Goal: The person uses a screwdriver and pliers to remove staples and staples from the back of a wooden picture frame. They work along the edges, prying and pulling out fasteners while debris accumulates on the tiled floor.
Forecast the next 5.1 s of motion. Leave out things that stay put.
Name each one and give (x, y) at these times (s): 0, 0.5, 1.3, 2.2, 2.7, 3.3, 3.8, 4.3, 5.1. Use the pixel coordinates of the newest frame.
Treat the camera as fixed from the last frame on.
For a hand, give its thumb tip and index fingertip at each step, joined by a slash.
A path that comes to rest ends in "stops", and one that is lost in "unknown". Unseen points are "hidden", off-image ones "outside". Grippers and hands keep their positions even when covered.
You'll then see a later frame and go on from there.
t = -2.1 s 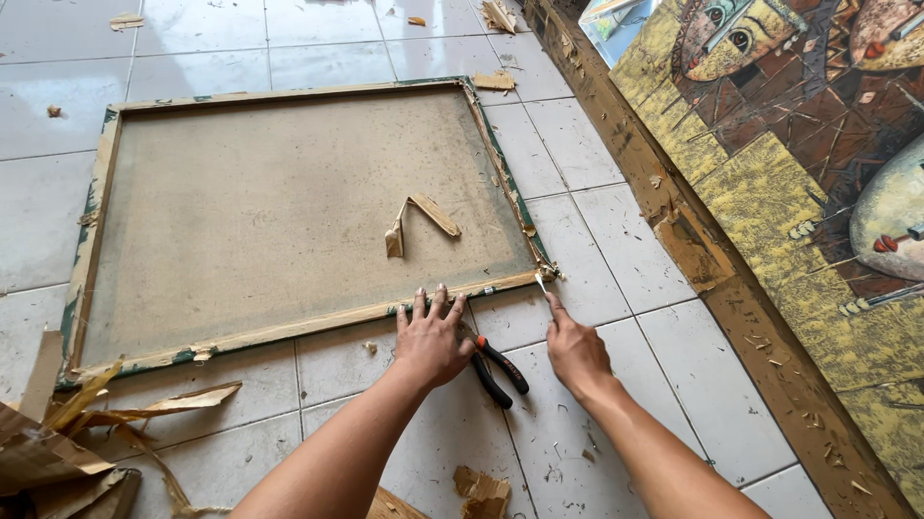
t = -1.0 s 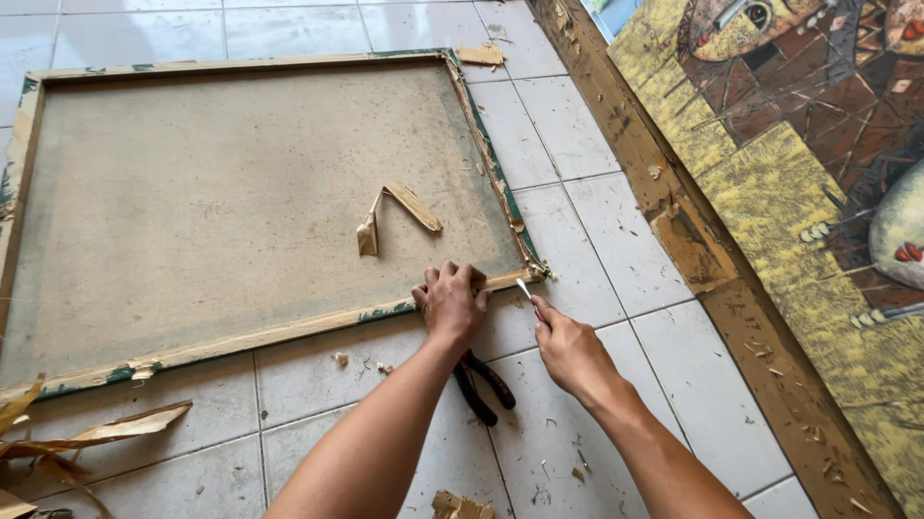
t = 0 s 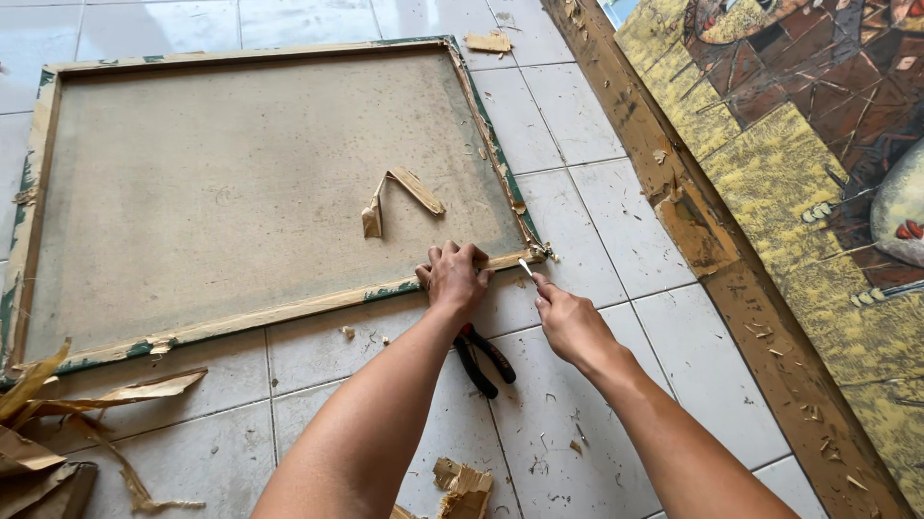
screwdriver with red and dark handle: (537, 283) (531, 291) (507, 299) (510, 286) (489, 298) (474, 291) (478, 295) (469, 298) (470, 291)
left hand: (489, 274)/(482, 262) (489, 279)/(483, 264) (460, 279)/(458, 249) (462, 280)/(458, 267) stops
right hand: (546, 303)/(538, 280) (531, 293)/(531, 280) (511, 313)/(506, 286) (520, 310)/(516, 283) (498, 310)/(490, 287) (487, 304)/(488, 290) (490, 309)/(489, 292) (473, 307)/(478, 294) (479, 310)/(482, 286)

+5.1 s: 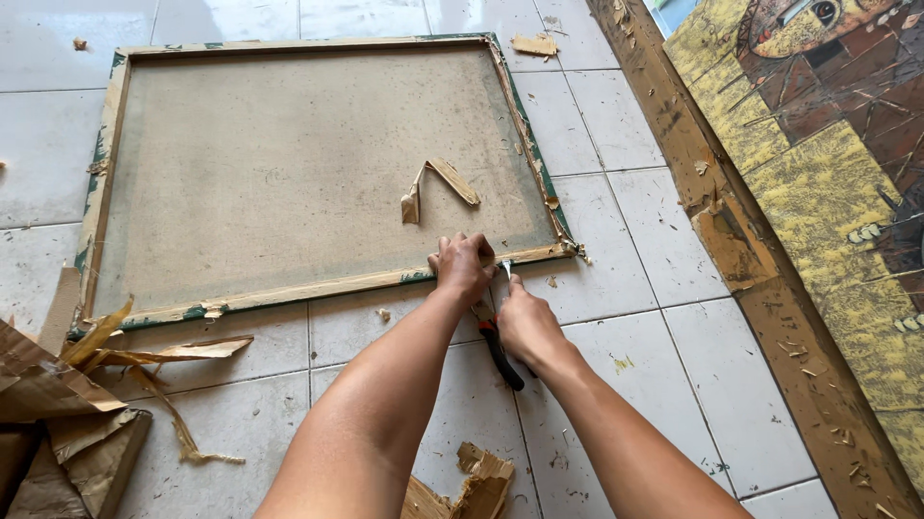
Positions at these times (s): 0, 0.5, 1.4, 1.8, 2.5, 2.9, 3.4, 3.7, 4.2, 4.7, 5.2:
screwdriver with red and dark handle: (511, 280) (514, 278) (505, 271) (505, 274) (597, 350) (801, 387) stops
black and orange pliers: (494, 342) (494, 342) (494, 342) (494, 342) (494, 342) (515, 335) (541, 282) (534, 287) (537, 300) (582, 273) (568, 274)
left hand: (494, 270)/(488, 256) (493, 271)/(487, 258) (490, 268)/(487, 253) (486, 269)/(486, 252) (470, 284)/(485, 254) (502, 280)/(483, 271) (507, 274)/(484, 269) (507, 274)/(484, 269) (509, 278)/(485, 270) (515, 293)/(487, 275) (517, 293)/(487, 274)
right hand: (512, 301)/(516, 280) (511, 306)/(518, 285) (507, 289)/(506, 281) (518, 291)/(520, 289) (503, 338)/(511, 325) (514, 331)/(517, 342) (544, 314)/(554, 312) (541, 317)/(552, 320) (547, 287)/(535, 304) (578, 293)/(587, 305) (567, 293)/(578, 303)

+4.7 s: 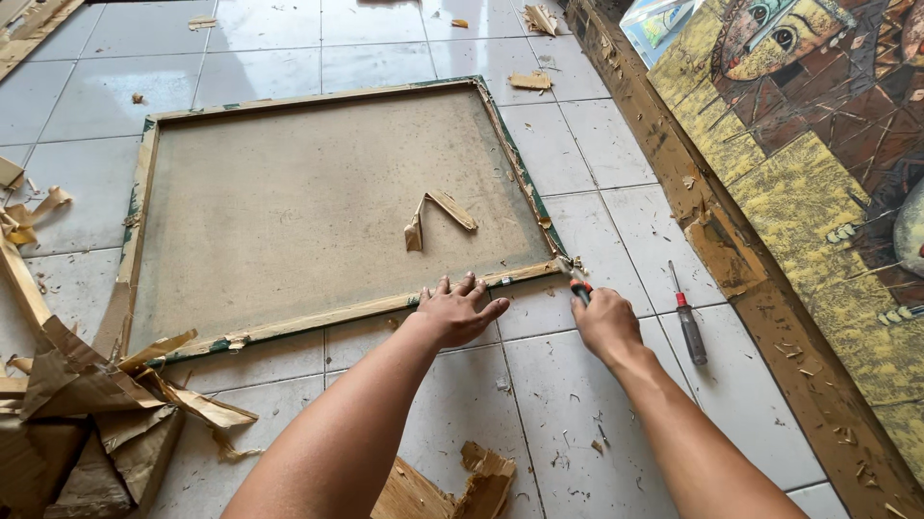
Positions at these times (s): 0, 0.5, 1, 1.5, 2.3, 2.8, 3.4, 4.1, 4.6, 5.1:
black and orange pliers: (577, 284) (565, 285) (557, 290) (534, 294) (548, 303) (525, 319) (536, 344) stops
left hand: (508, 296)/(485, 284) (510, 297)/(485, 284) (509, 298)/(486, 283) (509, 299)/(486, 283) (508, 309)/(485, 284) (499, 319)/(486, 288) (483, 296)/(482, 290) stops
right hand: (574, 302)/(584, 314) (564, 302)/(575, 313) (553, 309)/(558, 321) (542, 317)/(550, 312) (548, 313)/(558, 332) (524, 320)/(543, 344) (570, 270)/(569, 268) (568, 272)/(566, 273) (560, 275)/(560, 273) (551, 280)/(550, 273)

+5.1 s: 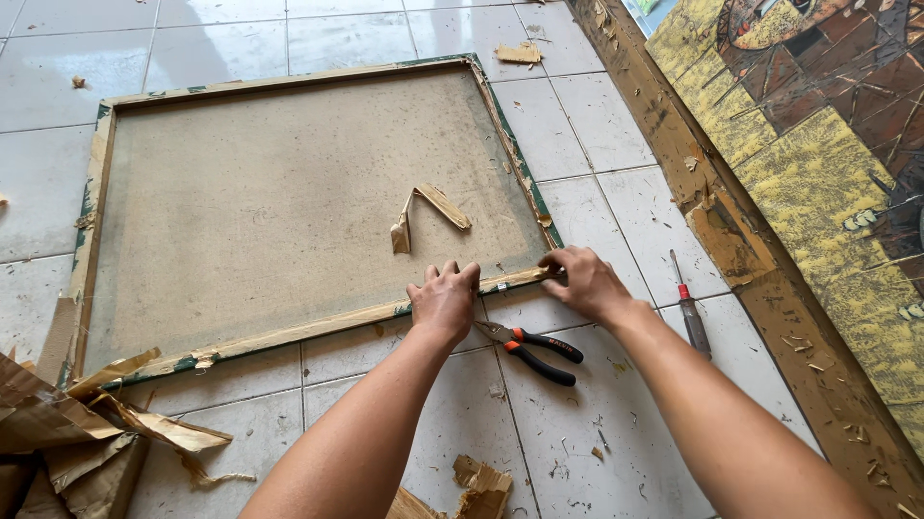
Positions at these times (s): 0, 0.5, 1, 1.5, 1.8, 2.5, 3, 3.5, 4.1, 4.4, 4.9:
screwdriver with red and dark handle: (687, 307) (687, 307) (687, 307) (687, 307) (687, 307) (571, 319) (557, 303) (551, 303) (555, 314) (558, 314) (564, 307)
left hand: (472, 297)/(470, 292) (472, 296)/(471, 295) (472, 296)/(471, 293) (472, 297)/(471, 287) (486, 307)/(480, 282) (518, 295)/(520, 279) stops
right hand: (543, 278)/(542, 269) (537, 280)/(535, 280) (531, 280)/(533, 281) (535, 272)/(542, 281) (598, 307)/(611, 285) (581, 349)/(570, 317) (566, 349)/(554, 312) (559, 343)/(550, 309) (553, 344)/(550, 300) (561, 346)/(555, 301) (561, 319)/(562, 289)

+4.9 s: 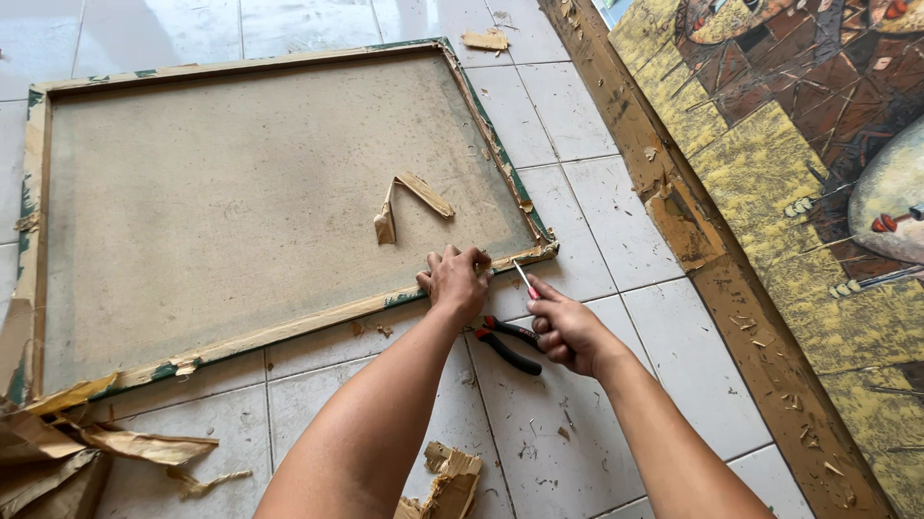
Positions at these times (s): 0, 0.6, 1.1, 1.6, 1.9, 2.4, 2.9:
screwdriver with red and dark handle: (533, 293) (522, 288) (525, 302) (531, 302) (533, 302) (523, 298) (537, 312)
left hand: (489, 278)/(486, 266) (489, 277)/(488, 266) (497, 288)/(494, 279) (496, 290)/(496, 276) (498, 289)/(495, 275) (499, 296)/(498, 286) (497, 296)/(498, 285)
right hand: (530, 305)/(530, 276) (530, 321)/(522, 282) (531, 338)/(525, 296) (539, 340)/(529, 299) (543, 341)/(533, 299) (527, 328)/(519, 291) (549, 336)/(541, 309)

